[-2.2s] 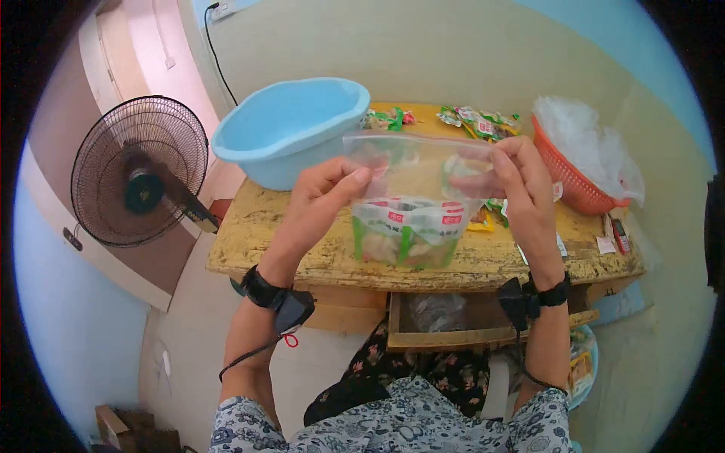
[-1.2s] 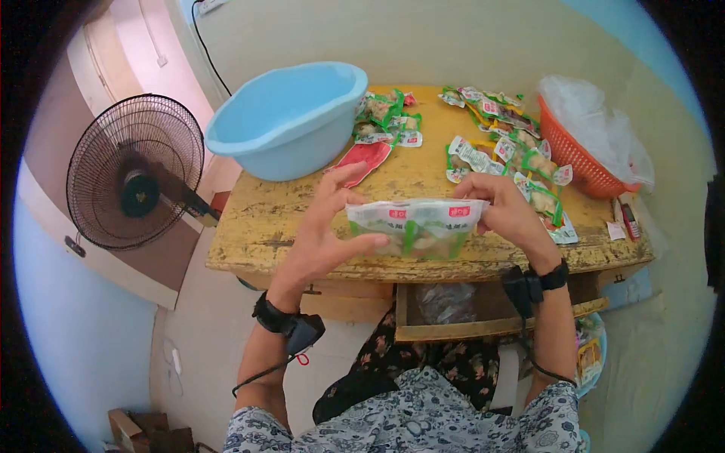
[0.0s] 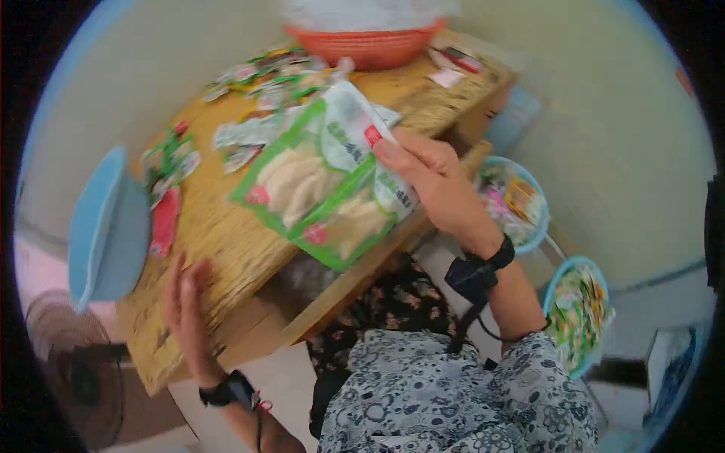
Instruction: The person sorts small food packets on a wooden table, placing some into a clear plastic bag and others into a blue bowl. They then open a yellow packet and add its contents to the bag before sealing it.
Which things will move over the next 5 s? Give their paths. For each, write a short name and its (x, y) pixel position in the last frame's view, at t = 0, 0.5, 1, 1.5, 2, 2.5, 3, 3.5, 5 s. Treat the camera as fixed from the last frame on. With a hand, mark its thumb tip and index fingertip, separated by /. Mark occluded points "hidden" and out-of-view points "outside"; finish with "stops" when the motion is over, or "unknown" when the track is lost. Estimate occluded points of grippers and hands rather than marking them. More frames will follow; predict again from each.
clear zip bag of green snack packets: (328, 181) (542, 196) (508, 188) (490, 204) stops
left hand: (187, 276)/(182, 253) (176, 278)/(175, 255) (173, 274)/(169, 256) (173, 273)/(168, 255) (178, 270)/(173, 254) (184, 272)/(183, 256) (213, 139)/(219, 131) (334, 17)/outside (226, 294)/(223, 279)
right hand: (384, 148)/(367, 155) (563, 211)/(553, 203) (528, 194)/(518, 192) (504, 203)/(507, 204) (502, 207)/(505, 196) (430, 195)/(425, 183) (375, 213)/(371, 203) (382, 218)/(377, 207) (274, 220)/(273, 219)

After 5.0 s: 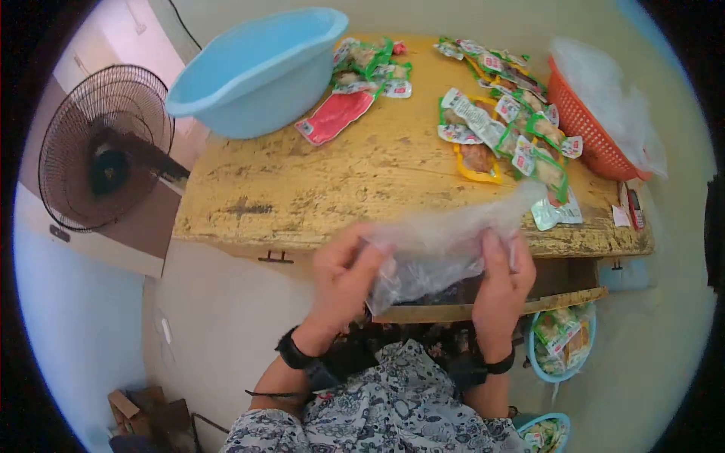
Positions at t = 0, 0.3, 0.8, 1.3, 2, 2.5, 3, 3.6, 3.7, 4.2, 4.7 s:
clear zip bag: (444, 243) (421, 216) (401, 199) (367, 197) (294, 194) (322, 182) (331, 188) (333, 191) (335, 191) (336, 193) (332, 197)
yellow snack packet: (476, 155) (476, 155) (476, 155) (476, 155) (476, 155) (476, 155) (473, 159) (463, 174) (457, 181) (445, 213) (438, 221)
left hand: (385, 248)/(391, 231) (335, 210)/(343, 207) (319, 202)/(307, 191) (310, 215)/(283, 183) (332, 190)/(319, 158) (374, 200)/(363, 173) (382, 207)/(365, 195) (386, 207)/(369, 196) (384, 205)/(370, 196) (385, 213)/(371, 198) (371, 213)/(367, 205)
right hand: (490, 235)/(484, 230) (514, 221)/(509, 223) (512, 212)/(511, 215) (390, 252)/(387, 204) (354, 172)/(360, 149) (471, 186)/(478, 156) (480, 192)/(481, 170) (462, 217)/(469, 182) (452, 243)/(456, 205) (470, 219)/(487, 172) (459, 239)/(473, 190)

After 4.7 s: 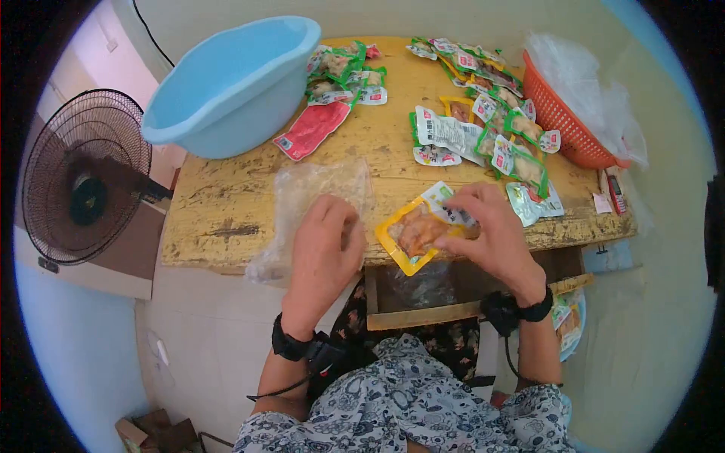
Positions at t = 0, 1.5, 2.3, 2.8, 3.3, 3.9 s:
clear zip bag: (317, 215) (351, 226) (348, 228) (354, 231) stops
yellow snack packet: (423, 228) (460, 229) (451, 236) (450, 235) (446, 244) (448, 248)
left hand: (357, 228)/(352, 220) (384, 247)/(383, 243) (391, 251)/(395, 231) (390, 263)/(410, 245) stops
right hand: (444, 245)/(455, 196) (476, 260)/(483, 273) (464, 242)/(497, 217) (464, 247)/(499, 213) (459, 263)/(474, 239) (460, 262)/(499, 205)

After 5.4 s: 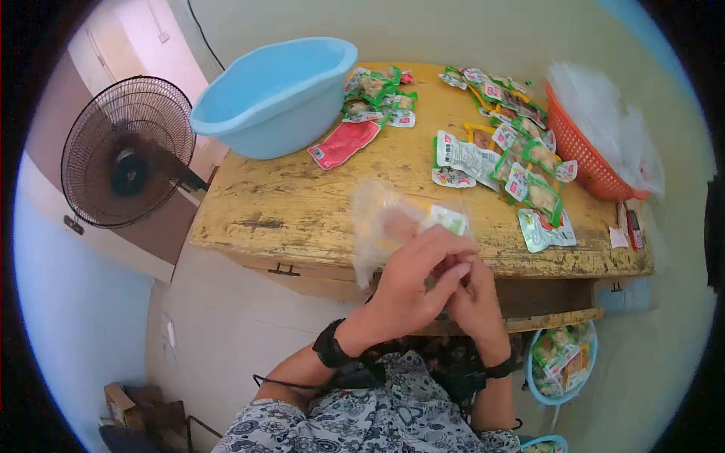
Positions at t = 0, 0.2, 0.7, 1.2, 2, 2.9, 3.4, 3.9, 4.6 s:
clear zip bag: (402, 230) (408, 226) (396, 213) (408, 202) (424, 205) (424, 209) stops
yellow snack packet: (417, 228) (430, 230) (401, 206) (398, 199) (414, 202) stops
left hand: (460, 266)/(469, 244) (430, 238)/(424, 202) (435, 253)/(413, 200) (437, 241)/(440, 229) (387, 246)/(384, 220) (335, 167)/(327, 138) (372, 122)/(362, 118) (434, 96)/(427, 89) (504, 103)/(482, 84)
right hand: (445, 268)/(443, 244) (455, 261)/(450, 236) (439, 241)/(434, 219) (444, 240)/(438, 219) (446, 235)/(448, 202) (485, 249)/(488, 233) (503, 242)/(504, 234) (509, 253)/(507, 242) (500, 254)/(501, 238)

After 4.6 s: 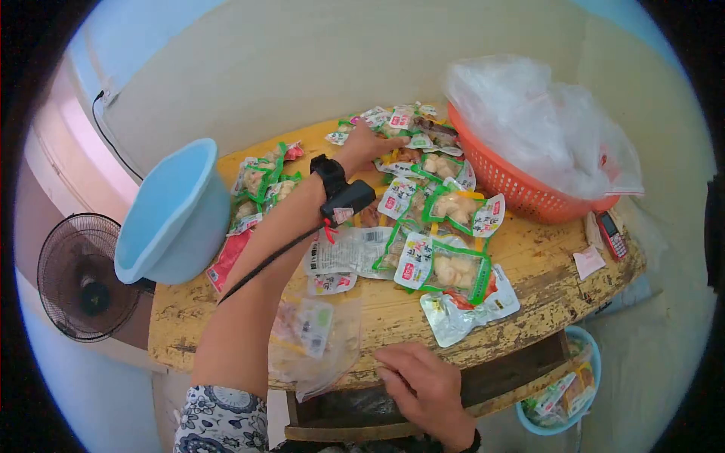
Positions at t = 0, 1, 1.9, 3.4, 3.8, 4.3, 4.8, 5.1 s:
clear zip bag: (312, 334) (312, 334) (312, 334) (293, 343) (287, 352) (283, 361) (275, 378) (313, 370)
yellow snack packet: hidden (338, 237) (436, 409) (362, 413) (353, 428) (296, 424) (271, 387) (248, 399)
yellow snack packet: hidden (331, 163) (419, 263) (414, 279) stops
left hand: (403, 144)/(378, 127) (335, 182)/(338, 144) (386, 291)/(389, 248) (306, 397)/(299, 396) (316, 407)/(308, 406) (326, 418)/(320, 414) (306, 422)/(290, 407) (245, 340)/(234, 316)
right hand: (381, 372)/(379, 356) (385, 367)/(386, 351) (457, 384)/(467, 374) (419, 410)/(434, 383) (415, 424)/(428, 397) (369, 415)/(374, 391) (348, 391)/(355, 370) (319, 388)/(328, 364)

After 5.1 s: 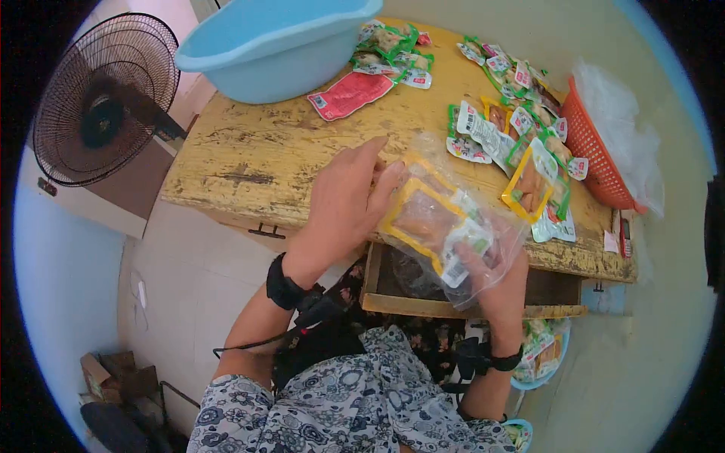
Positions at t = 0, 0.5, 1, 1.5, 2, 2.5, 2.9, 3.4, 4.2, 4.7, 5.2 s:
clear zip bag: (451, 224) (437, 223) (430, 186) (424, 189) (419, 192) (429, 194) (431, 201) (431, 196) (431, 196) (431, 196) (439, 195)
yellow snack packet: (436, 187) (431, 190) (417, 155) (408, 158) (409, 160) stops
yellow snack packet: (435, 229) (407, 239) (413, 196) (397, 199) (412, 206) (435, 213) stops
yellow snack packet: (531, 180) (531, 180) (531, 180) (531, 180) (531, 180) (531, 180) (530, 181) (576, 200) (492, 305) (510, 245) (465, 192)
left hand: (398, 169)/(383, 142) (399, 199)/(385, 131) (374, 180)/(360, 120) (395, 176)/(362, 116) (388, 187)/(375, 122) (417, 215)/(423, 181) (414, 214)/(421, 168) (456, 281)/(472, 234) (482, 323)/(497, 272) (470, 228)/(470, 213) (500, 246)/(508, 239)
right hand: (464, 242)/(473, 220) (442, 252)/(447, 218) (449, 200)/(450, 177) (444, 219)/(430, 190) (444, 208)/(447, 175) (549, 226)/(555, 219) (539, 205)/(571, 186) (577, 230)/(585, 213) (525, 312)/(529, 288) (539, 268)/(540, 250) (502, 217)/(500, 196)

